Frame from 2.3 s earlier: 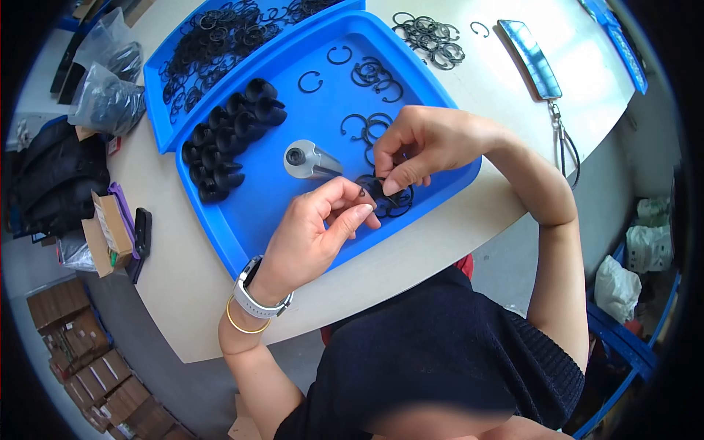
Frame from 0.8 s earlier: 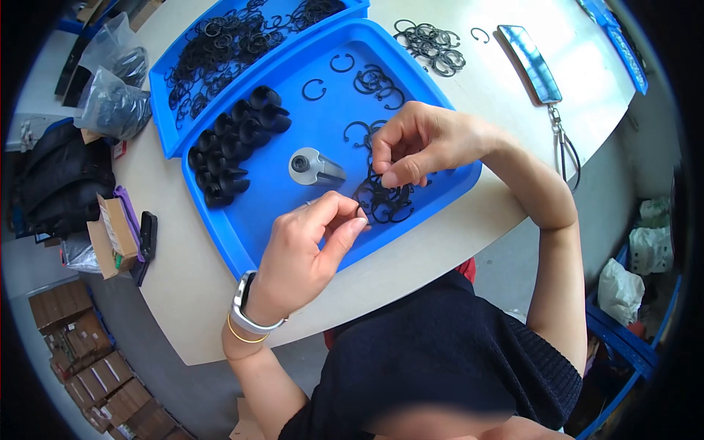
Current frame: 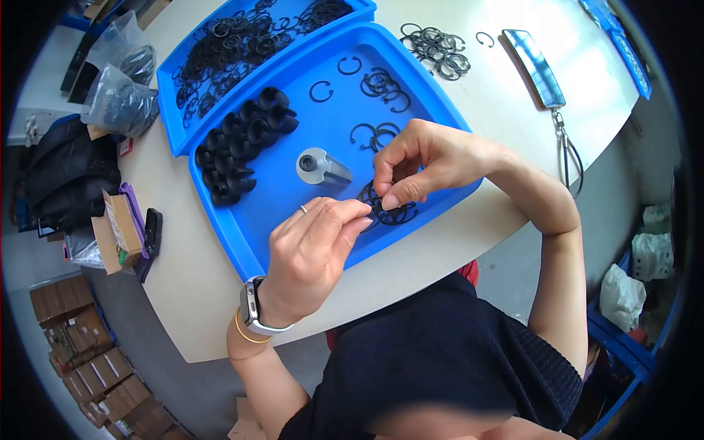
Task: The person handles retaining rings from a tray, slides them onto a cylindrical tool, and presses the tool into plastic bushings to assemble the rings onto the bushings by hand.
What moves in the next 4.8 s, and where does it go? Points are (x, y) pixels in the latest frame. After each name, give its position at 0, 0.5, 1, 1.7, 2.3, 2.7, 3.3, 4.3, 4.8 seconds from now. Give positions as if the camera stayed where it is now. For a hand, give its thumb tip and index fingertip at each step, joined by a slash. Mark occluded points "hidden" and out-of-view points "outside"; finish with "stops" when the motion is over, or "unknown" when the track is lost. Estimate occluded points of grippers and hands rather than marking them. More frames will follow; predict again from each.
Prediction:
black retaining ring: (372, 209) (367, 215) (370, 205) (313, 166) (314, 167) hidden hidden hidden hidden
black retaining ring: hidden hidden hidden hidden hidden hidden (366, 203) (364, 211) (311, 166)
left hand: (362, 220)/(360, 207) (360, 217)/(360, 205) (372, 238)/(371, 202) (328, 189)/(295, 138) (327, 189)/(292, 134) (344, 218)/(342, 200) (348, 215)/(332, 197) (360, 235)/(355, 203) (326, 188)/(282, 141)
right hand: (383, 206)/(381, 204) (382, 214)/(383, 203) (378, 200)/(379, 201) (376, 177)/(383, 181) (378, 181)/(382, 182) (380, 190)/(382, 192) (380, 195)/(374, 201) (381, 206)/(372, 207) (382, 201)/(380, 203)

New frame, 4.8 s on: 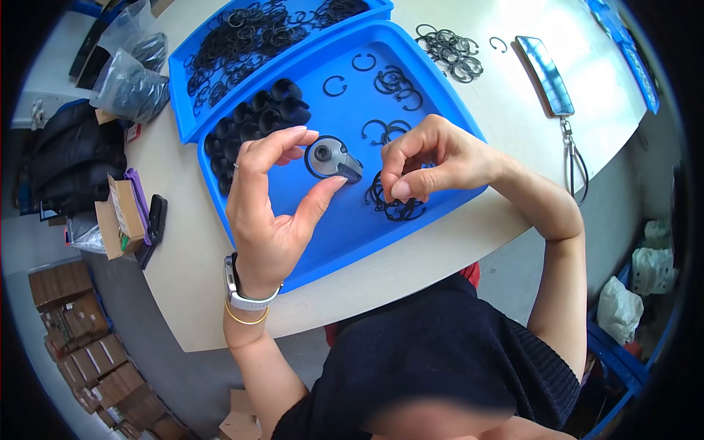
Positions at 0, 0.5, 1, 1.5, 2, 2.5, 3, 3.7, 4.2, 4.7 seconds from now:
black retaining ring: hidden hidden hidden hidden (383, 203) (373, 194) (373, 194) (384, 218) (381, 203) (337, 188)
left hand: (338, 180)/(300, 130) (340, 180)/(303, 122) (340, 179)/(302, 120) (329, 180)/(294, 137) (367, 213)/(352, 196) (352, 206)/(340, 179) (359, 213)/(352, 173) (357, 219)/(365, 213) (385, 232)/(381, 193) (347, 213)/(310, 196)

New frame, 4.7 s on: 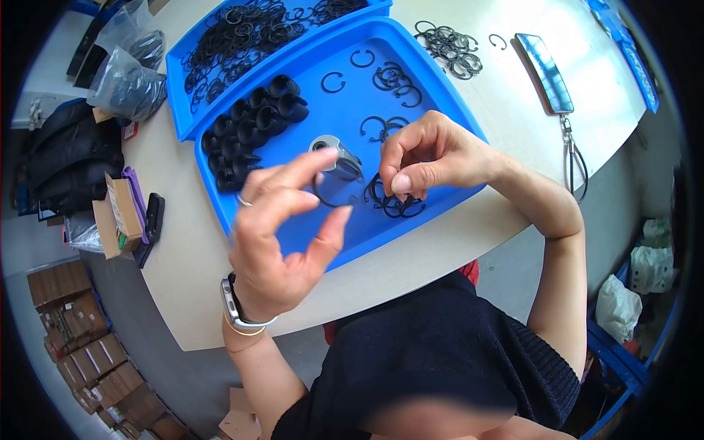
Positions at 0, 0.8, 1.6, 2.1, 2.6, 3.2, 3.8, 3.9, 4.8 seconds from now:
black retaining ring: (336, 185) (325, 153) hidden hidden hidden hidden hidden hidden hidden
black retaining ring: hidden hidden (384, 205) (387, 214) (385, 204) (310, 172) (325, 153) (325, 152) hidden
bunch of black retaining rings: hidden hidden hidden hidden hidden (392, 192) (392, 192) (392, 192) (406, 180)
left hand: (346, 210)/(309, 193) (334, 177)/(299, 140) (362, 214)/(348, 196) (357, 216)/(367, 207) (388, 233)/(384, 196) (325, 193)/(287, 152) (331, 173)/(307, 123) (332, 174)/(308, 124) (359, 226)/(355, 204)
right hand: (389, 189)/(388, 192) (390, 192)/(387, 194) (391, 193)/(377, 185) (386, 178)/(380, 190) (391, 197)/(390, 198) (391, 210)/(383, 185) (402, 197)/(385, 167) (404, 199)/(385, 169) (410, 182)/(404, 164)

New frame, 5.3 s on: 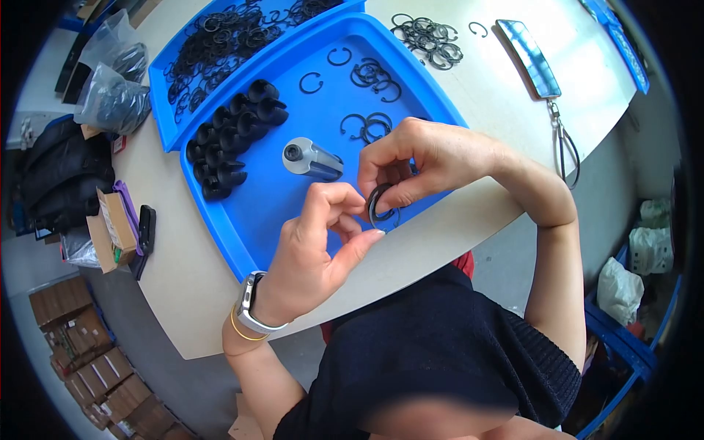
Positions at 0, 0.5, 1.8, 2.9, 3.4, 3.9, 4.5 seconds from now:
black retaining ring: (382, 207) (367, 211) (356, 217) (293, 156) (298, 157) (299, 156) hidden
bunch of black retaining rings: (383, 200) (387, 192) (382, 181) (375, 185) hidden hidden (375, 200)
left hand: (377, 235)/(356, 197) (352, 224)/(334, 188) (333, 225)/(341, 217) (306, 178)/(266, 130) (310, 181)/(270, 127) (308, 178)/(274, 124) (356, 225)/(336, 188)
right hand: (381, 214)/(372, 198) (384, 196)/(367, 180) (369, 177)/(363, 179) (366, 185)/(364, 183) unknown

